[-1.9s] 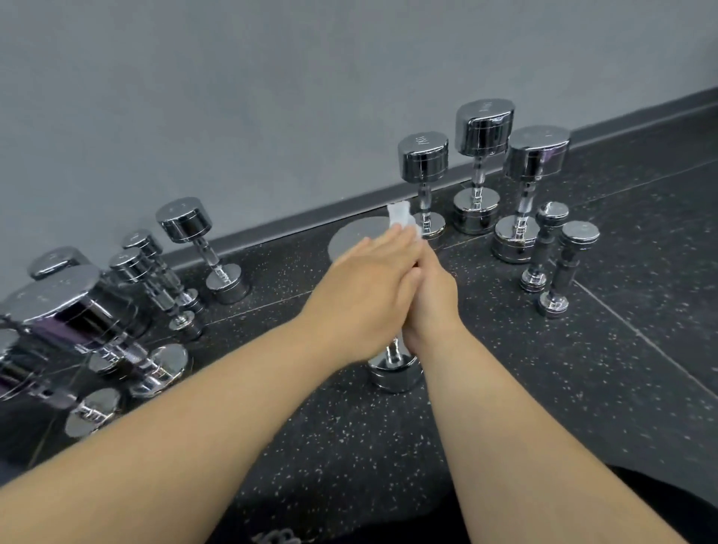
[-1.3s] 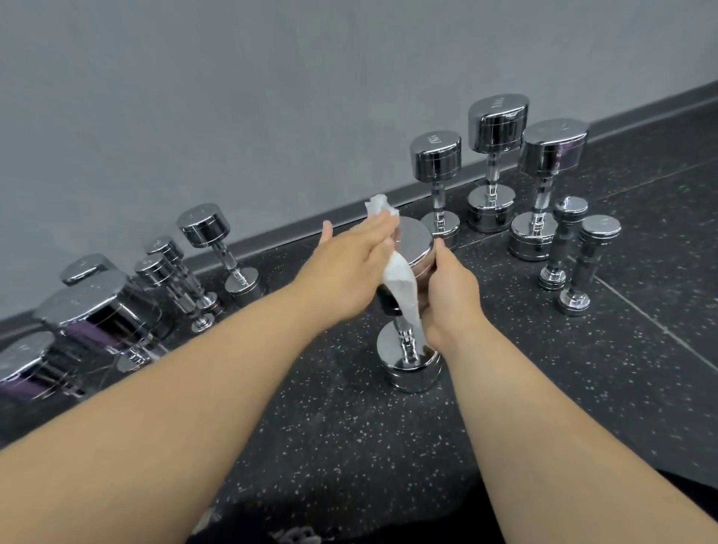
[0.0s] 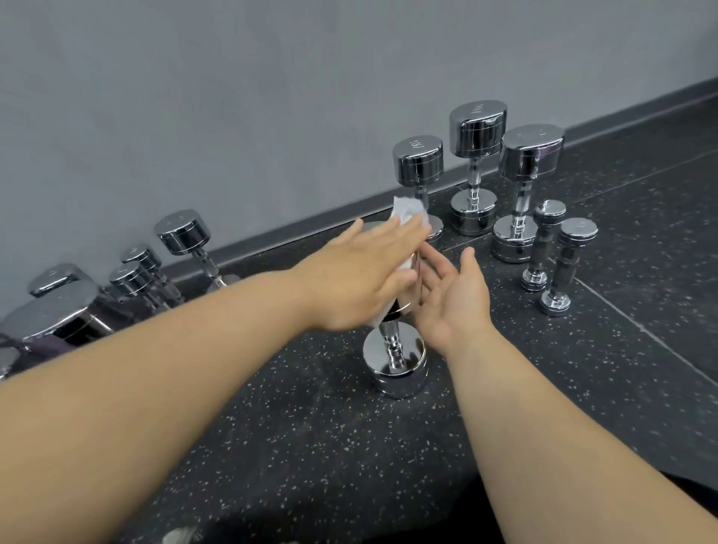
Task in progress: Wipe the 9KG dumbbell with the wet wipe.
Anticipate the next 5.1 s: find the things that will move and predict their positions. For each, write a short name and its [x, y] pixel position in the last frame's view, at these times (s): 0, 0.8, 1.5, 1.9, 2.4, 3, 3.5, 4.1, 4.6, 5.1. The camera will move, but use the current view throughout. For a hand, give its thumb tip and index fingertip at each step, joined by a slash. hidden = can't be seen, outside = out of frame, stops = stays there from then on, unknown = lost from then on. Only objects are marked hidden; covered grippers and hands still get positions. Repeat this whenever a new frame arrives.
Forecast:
white wet wipe: [406, 219] [387, 234] [418, 277] [415, 246] [385, 230] [382, 222] [397, 326] [382, 329] [363, 324] [333, 286]
large chrome dumbbell: [389, 314] [389, 314] [388, 316] [384, 315] [388, 309] [379, 308] [374, 313] [378, 314] [378, 314] [375, 307]
left hand: [410, 267]/[428, 220] [352, 186]/[368, 198] [355, 248]/[353, 275] [352, 247]/[354, 271] [342, 245]/[364, 243] [324, 261]/[336, 239] [326, 272]/[341, 259] [340, 318]/[353, 301] [370, 332]/[373, 313] [337, 283]/[349, 278]
right hand: [463, 245]/[416, 247] [411, 236]/[399, 221] [433, 272]/[403, 257] [432, 262]/[416, 235] [404, 197]/[370, 219] [387, 199]/[364, 221] [402, 317]/[391, 306] [395, 334]/[392, 317] [401, 313]/[396, 311] [391, 229]/[382, 238]

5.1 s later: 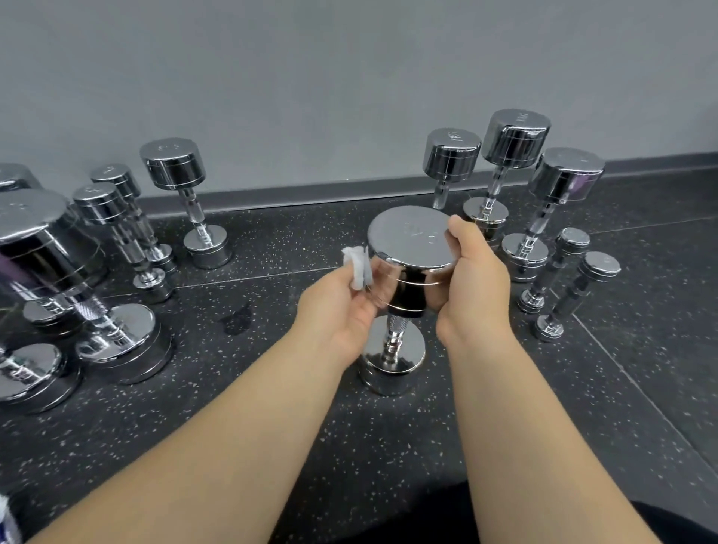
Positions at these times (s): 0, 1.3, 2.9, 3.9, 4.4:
white wet wipe: [357, 267] hidden [441, 291] [457, 301] [449, 310]
large chrome dumbbell: [404, 301] [408, 300] [414, 305] [420, 313] [408, 305]
left hand: [362, 265]/[378, 262] [407, 202]/[417, 227] [435, 224]/[435, 223] [425, 223]/[433, 223] [410, 237]/[407, 277]
right hand: [442, 220]/[431, 227] [463, 235]/[444, 235] [434, 280]/[438, 277] [459, 276]/[471, 286] [424, 225]/[406, 273]

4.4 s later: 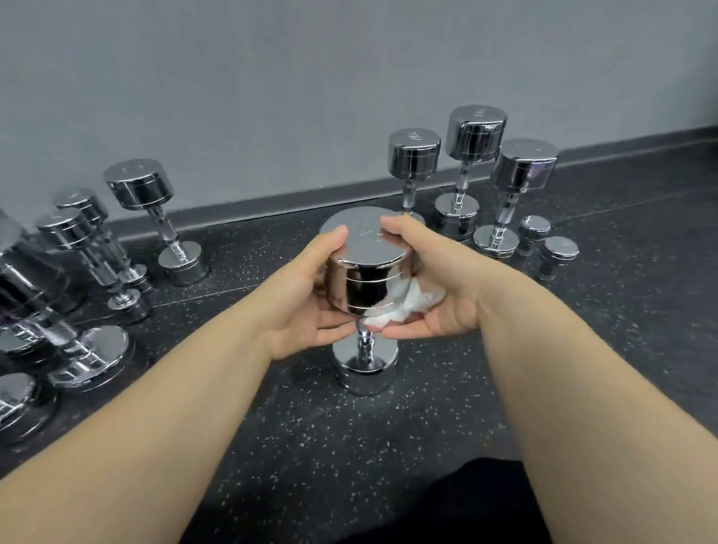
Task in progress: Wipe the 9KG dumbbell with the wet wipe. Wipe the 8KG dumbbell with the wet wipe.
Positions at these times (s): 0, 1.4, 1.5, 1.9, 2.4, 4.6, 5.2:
white wet wipe: [406, 304] [463, 240] [461, 222] [459, 208] [468, 231] [165, 174] [146, 165]
large chrome dumbbell: [367, 303] [433, 231] [431, 226] [428, 223] [436, 228] [443, 212] [443, 212]
medium chrome dumbbell: [160, 221] [160, 221] [160, 221] [160, 221] [160, 221] [160, 221] [150, 193]
left hand: [357, 236]/[367, 276] [445, 179]/[446, 196] [439, 161]/[442, 185] [431, 150]/[436, 183] [443, 168]/[442, 197] [97, 165]/[134, 189] [138, 177]/[152, 193]
right hand: [372, 224]/[364, 272] [459, 172]/[438, 183] [455, 155]/[435, 174] [446, 150]/[440, 175] [461, 167]/[439, 182] [174, 165]/[163, 162] [160, 165]/[152, 163]

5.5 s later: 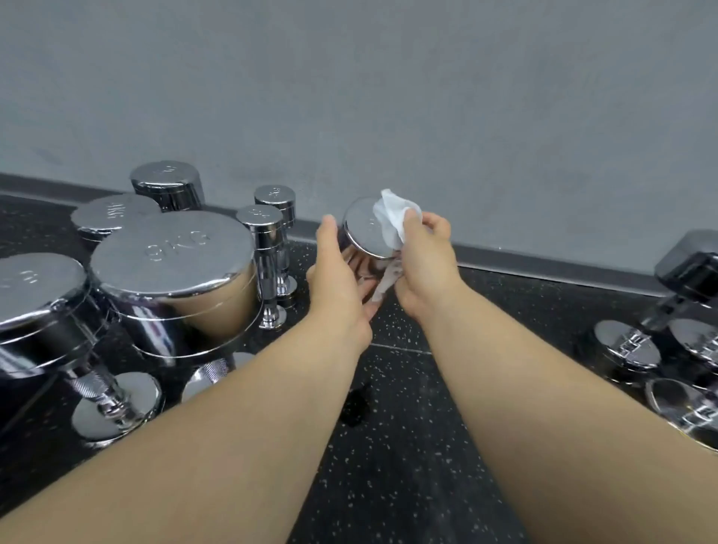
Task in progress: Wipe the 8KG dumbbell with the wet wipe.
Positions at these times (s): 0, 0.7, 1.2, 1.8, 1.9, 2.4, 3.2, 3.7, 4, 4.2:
white wet wipe: [393, 222] [499, 342] outside outside outside outside outside outside outside outside
medium chrome dumbbell: [366, 241] [435, 351] outside outside outside outside outside outside outside outside
left hand: [342, 218]/[370, 242] [441, 321]/[459, 345] [639, 493]/outside [701, 519]/outside [687, 478]/outside outside outside outside outside outside
right hand: [406, 215]/[403, 217] [487, 306]/[463, 341] [704, 526]/outside outside outside outside outside/[715, 466] outside/[693, 484] outside/[716, 510] outside/[676, 480]

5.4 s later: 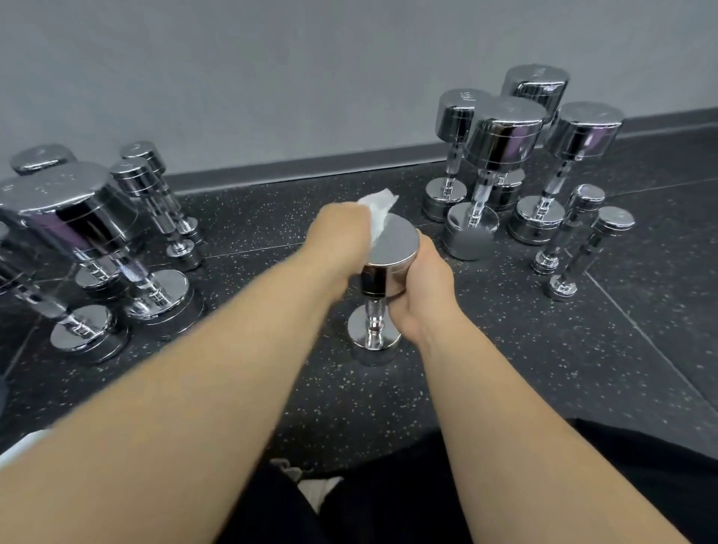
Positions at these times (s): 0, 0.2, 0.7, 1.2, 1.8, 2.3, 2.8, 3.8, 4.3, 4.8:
white wet wipe: [377, 211] [403, 221] [398, 230] [379, 236] [405, 257] [399, 267] [381, 291] [345, 249] [374, 213] [403, 216]
left hand: [387, 208]/[385, 225] [394, 214]/[399, 225] [355, 235]/[353, 217] [352, 227]/[377, 219] [350, 227]/[372, 219] [349, 225]/[376, 229] [391, 276]/[379, 238] [348, 235]/[367, 234] [376, 214]/[395, 220] [401, 224]/[392, 189]
right hand: [395, 234]/[385, 235] [389, 231]/[376, 232] [416, 241]/[409, 248] [408, 224]/[390, 222] [410, 277]/[398, 292] [404, 275]/[407, 268] [378, 295]/[378, 285] [410, 223]/[374, 240] [419, 230]/[379, 239] [459, 253]/[403, 251]

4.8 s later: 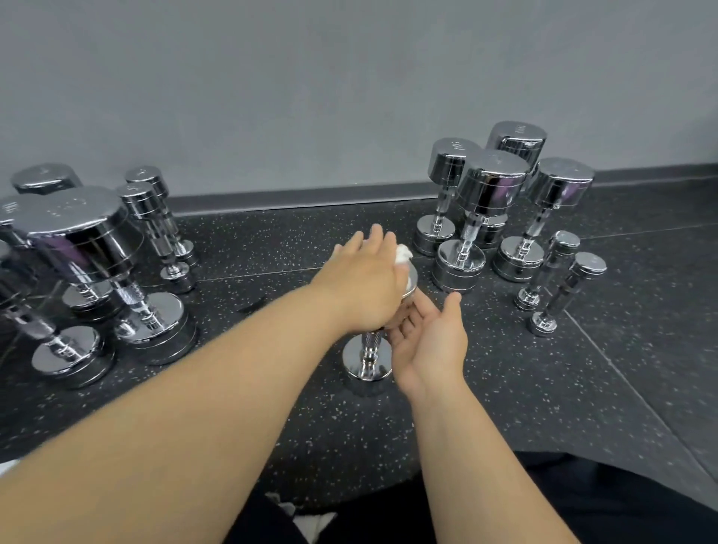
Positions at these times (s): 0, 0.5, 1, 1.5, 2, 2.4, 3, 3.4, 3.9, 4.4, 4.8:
white wet wipe: [403, 255] [357, 254] [367, 320] [389, 332] [388, 334] [339, 268] [349, 264] [349, 262] [350, 260] [406, 275] [414, 269]
left hand: [402, 262]/[393, 229] [362, 262]/[368, 242] [382, 335]/[388, 328] [372, 360]/[392, 338] [339, 279]/[357, 286] [330, 294]/[339, 294] [341, 286]/[345, 272] [352, 296]/[364, 285] [349, 284]/[350, 250] [398, 284]/[404, 295] [408, 302]/[408, 286]
right hand: [453, 291]/[400, 286] [433, 291]/[393, 284] [367, 325]/[363, 322] [395, 336]/[393, 321] [403, 307]/[396, 282] [346, 216]/[333, 254] [400, 263]/[391, 242] [401, 263]/[386, 262] [416, 256]/[384, 266] [410, 278]/[378, 281] [366, 351]/[356, 332]

